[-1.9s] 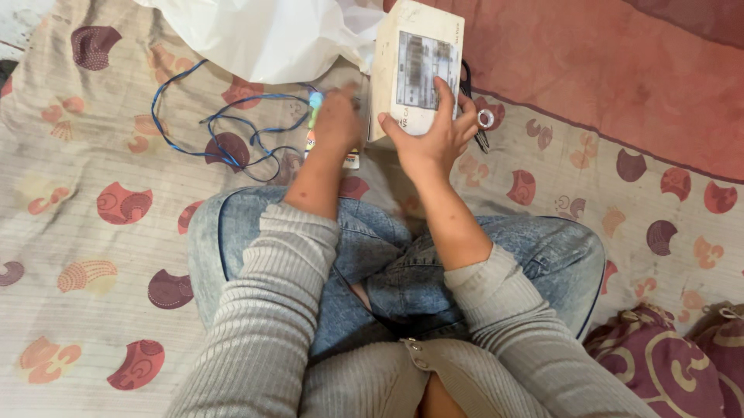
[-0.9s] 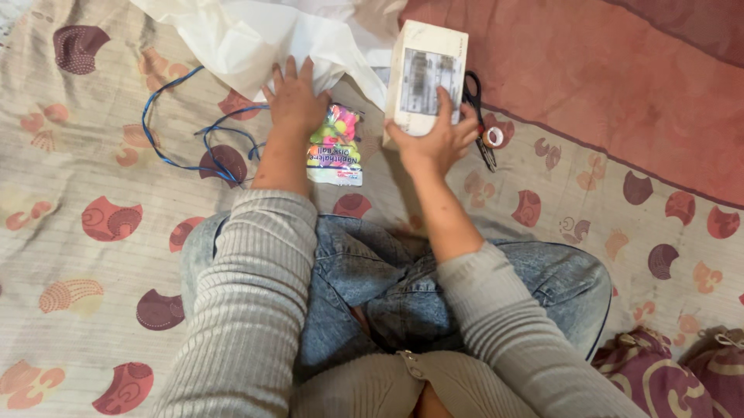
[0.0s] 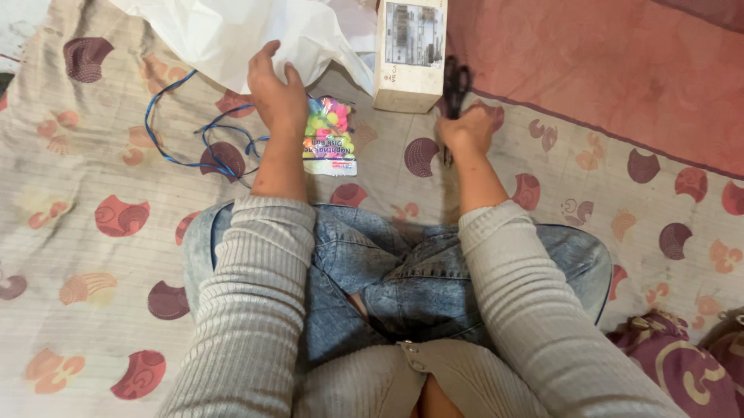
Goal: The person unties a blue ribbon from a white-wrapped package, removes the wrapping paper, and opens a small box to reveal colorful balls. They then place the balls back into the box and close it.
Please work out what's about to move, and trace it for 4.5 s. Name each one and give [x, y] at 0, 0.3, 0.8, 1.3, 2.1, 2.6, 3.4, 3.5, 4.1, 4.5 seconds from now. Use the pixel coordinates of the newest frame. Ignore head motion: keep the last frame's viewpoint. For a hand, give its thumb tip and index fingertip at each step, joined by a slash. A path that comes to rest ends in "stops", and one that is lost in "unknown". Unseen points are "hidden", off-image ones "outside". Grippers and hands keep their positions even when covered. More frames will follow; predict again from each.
small tape roll: [480, 117] [480, 117] [480, 117] [473, 118] [465, 120] [396, 109] [396, 107] [397, 109] [481, 124] hidden
left hand: [289, 66]/[275, 43] [305, 102]/[280, 87] [343, 105]/[317, 73] [362, 114]/[326, 58] [388, 123]/[390, 115] [387, 113]/[386, 105] [386, 112]/[386, 104] [388, 113]/[387, 102] [377, 113]/[380, 102] [378, 112]/[380, 99]
right hand: [445, 114]/[469, 108] [458, 115]/[477, 116] [494, 95]/[513, 82] [467, 113]/[491, 71] [472, 122]/[475, 124] [408, 113]/[409, 112] [408, 113]/[408, 102] [409, 114]/[409, 102] [484, 128]/[483, 129] [481, 114]/[502, 98]

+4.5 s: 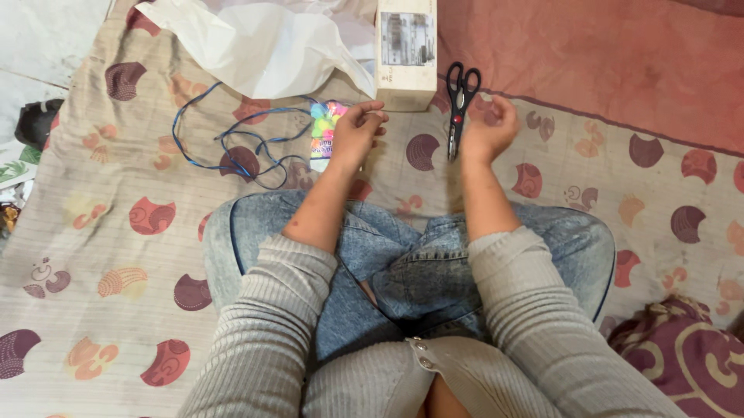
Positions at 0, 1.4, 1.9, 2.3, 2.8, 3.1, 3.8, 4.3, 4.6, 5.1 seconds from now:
cream box lid with printed label: [407, 51] [407, 51] [407, 51] [407, 51] [407, 51] [407, 51] [407, 51] [413, 66] [423, 63] [410, 57]
white wrapping paper: [262, 46] [262, 46] [262, 46] [262, 46] [262, 46] [262, 46] [262, 46] [262, 46] [262, 46] [158, 77]
black scissors: [458, 113] [451, 106] [409, 71] [415, 72] [458, 99] stops
left hand: [378, 116]/[380, 104] [395, 123]/[395, 107] [399, 123]/[397, 117] [397, 122]/[395, 119] [371, 108]/[377, 107] [377, 113]/[382, 111] [379, 116]/[380, 108] [390, 123]/[362, 95] [394, 131]/[386, 107] [335, 113]/[282, 82]
right hand: [483, 113]/[504, 95] [440, 126]/[446, 126] [401, 109]/[401, 105] [401, 109]/[401, 103] [445, 120]/[447, 122] [454, 119]/[470, 99] [426, 130]/[411, 74] [416, 142]/[422, 119] [405, 117]/[452, 90] [402, 104]/[442, 81]

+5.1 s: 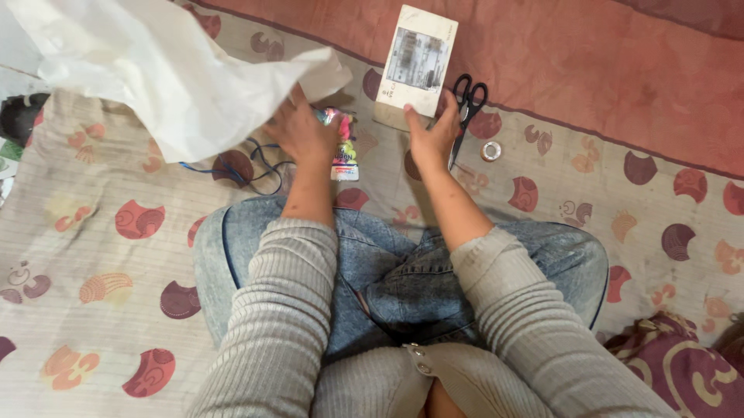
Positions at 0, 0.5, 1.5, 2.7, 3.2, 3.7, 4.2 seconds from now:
cream box lid with printed label: [416, 66] [426, 75] [427, 71] [405, 70] [395, 81] [392, 83] [387, 82]
white wrapping paper: [174, 75] [207, 73] [285, 65] [245, 66] stops
left hand: [340, 117]/[290, 84] [353, 121]/[339, 99] [377, 150]/[384, 132] [347, 83]/[364, 90] [350, 92]/[372, 92] [332, 81]/[373, 80] [328, 78]/[366, 73]
right hand: [407, 111]/[446, 91] [430, 103]/[425, 99] [423, 118]/[437, 99] [430, 114]/[411, 108] [403, 117]/[430, 99] [394, 125]/[440, 77] [394, 119]/[430, 79]

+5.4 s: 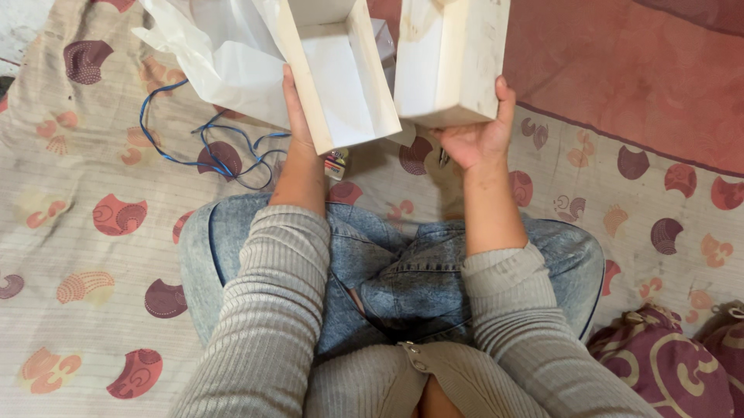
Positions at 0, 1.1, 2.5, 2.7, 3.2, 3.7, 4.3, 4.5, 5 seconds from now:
cream box lid with printed label: [451, 56] [440, 84] stops
plain cream box base: [335, 67] [350, 58] [360, 77] stops
white wrapping paper: [227, 58] [227, 58] [227, 58] [227, 58] [227, 58] [227, 58] [227, 58] [227, 58] [220, 80]
packet of colorful balls: [335, 158] [335, 158] [358, 153] [372, 159] [358, 132] [357, 147] [343, 168] stops
left hand: [284, 67]/[324, 51] [274, 47]/[318, 40] [355, 150]/[349, 143] [370, 156]/[375, 131] [349, 102]/[349, 94] [342, 126]/[342, 125] [322, 119]/[319, 112] [297, 115]/[293, 108] [254, 89]/[250, 81]
right hand: [502, 84]/[459, 66] [379, 114]/[379, 108] [387, 143]/[393, 131] [408, 131]/[392, 124] [412, 131]/[407, 117] [392, 148]/[386, 145] [370, 150]/[403, 101] [373, 148]/[407, 99] [377, 156]/[407, 100]

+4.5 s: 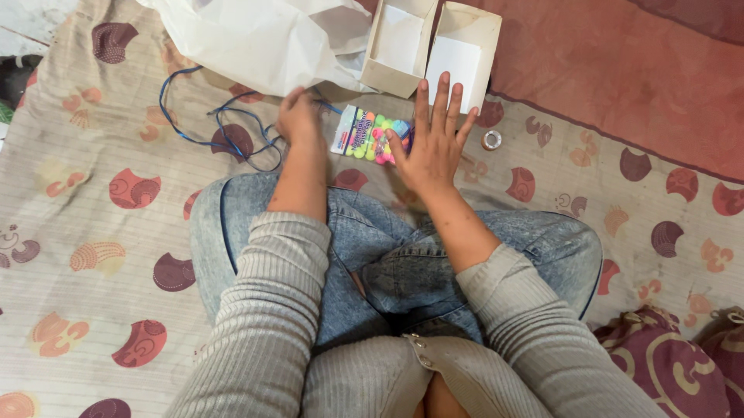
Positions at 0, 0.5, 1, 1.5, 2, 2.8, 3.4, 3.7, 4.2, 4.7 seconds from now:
cream box lid with printed label: [463, 60] [463, 60] [463, 60] [463, 60] [463, 60] [463, 60] [463, 60] [463, 62] [462, 65] [479, 61]
white wrapping paper: [263, 41] [258, 31] [265, 41] [403, 34] [416, 56] [328, 49] [281, 49] [261, 59] [242, 54] [278, 24]
left hand: [309, 96]/[305, 89] [268, 66]/[263, 58] [276, 27]/[266, 17] [427, 95]/[419, 70] [337, 63]/[342, 70] [293, 38]/[232, 22] [264, 67]/[246, 76] [253, 99]/[240, 107] [268, 65]/[192, 75] [312, 69]/[272, 27]
right hand: [387, 131]/[425, 82] [390, 140]/[425, 83] [405, 127]/[427, 87] [417, 115]/[421, 93] [450, 112]/[442, 99] [415, 130]/[416, 111] [474, 98]/[450, 134] [458, 98]/[442, 131] [419, 135]/[432, 111] [445, 112]/[452, 100]

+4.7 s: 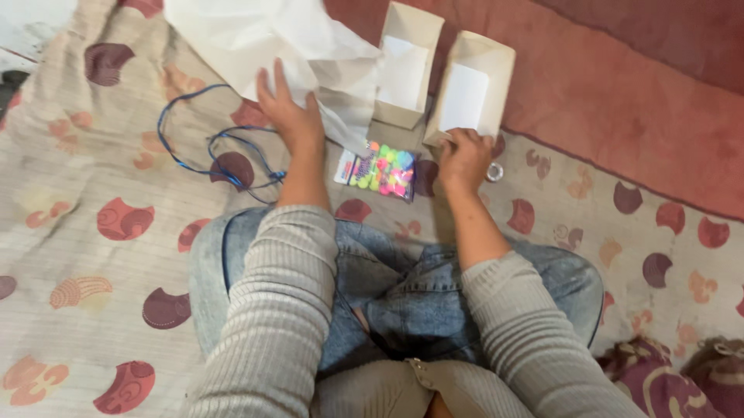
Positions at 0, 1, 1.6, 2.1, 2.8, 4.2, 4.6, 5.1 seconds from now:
cream box lid with printed label: [472, 91] [397, 72] [397, 72] [397, 72] [397, 72] [397, 72] [403, 69] [434, 92]
plain cream box base: [406, 65] [314, 43] [328, 52] stops
white wrapping paper: [285, 56] [277, 70] stops
blue ribbon: [219, 142] [211, 137] [304, 160] [433, 163] [427, 166] [108, 55] [224, 107] [234, 114]
left hand: [310, 95]/[273, 54] [287, 131]/[275, 128] [382, 148]/[376, 144] [350, 23]/[362, 39] [412, 170]/[411, 149] [168, 65]/[158, 53] [255, 80]/[242, 69] [385, 114]/[361, 102]
right hand: [440, 137]/[445, 126] [351, 103]/[351, 63] [420, 160]/[422, 137] [474, 162]/[421, 146] [437, 142]/[427, 133] [442, 143]/[445, 135] [418, 130]/[418, 104] [443, 131]/[450, 118]

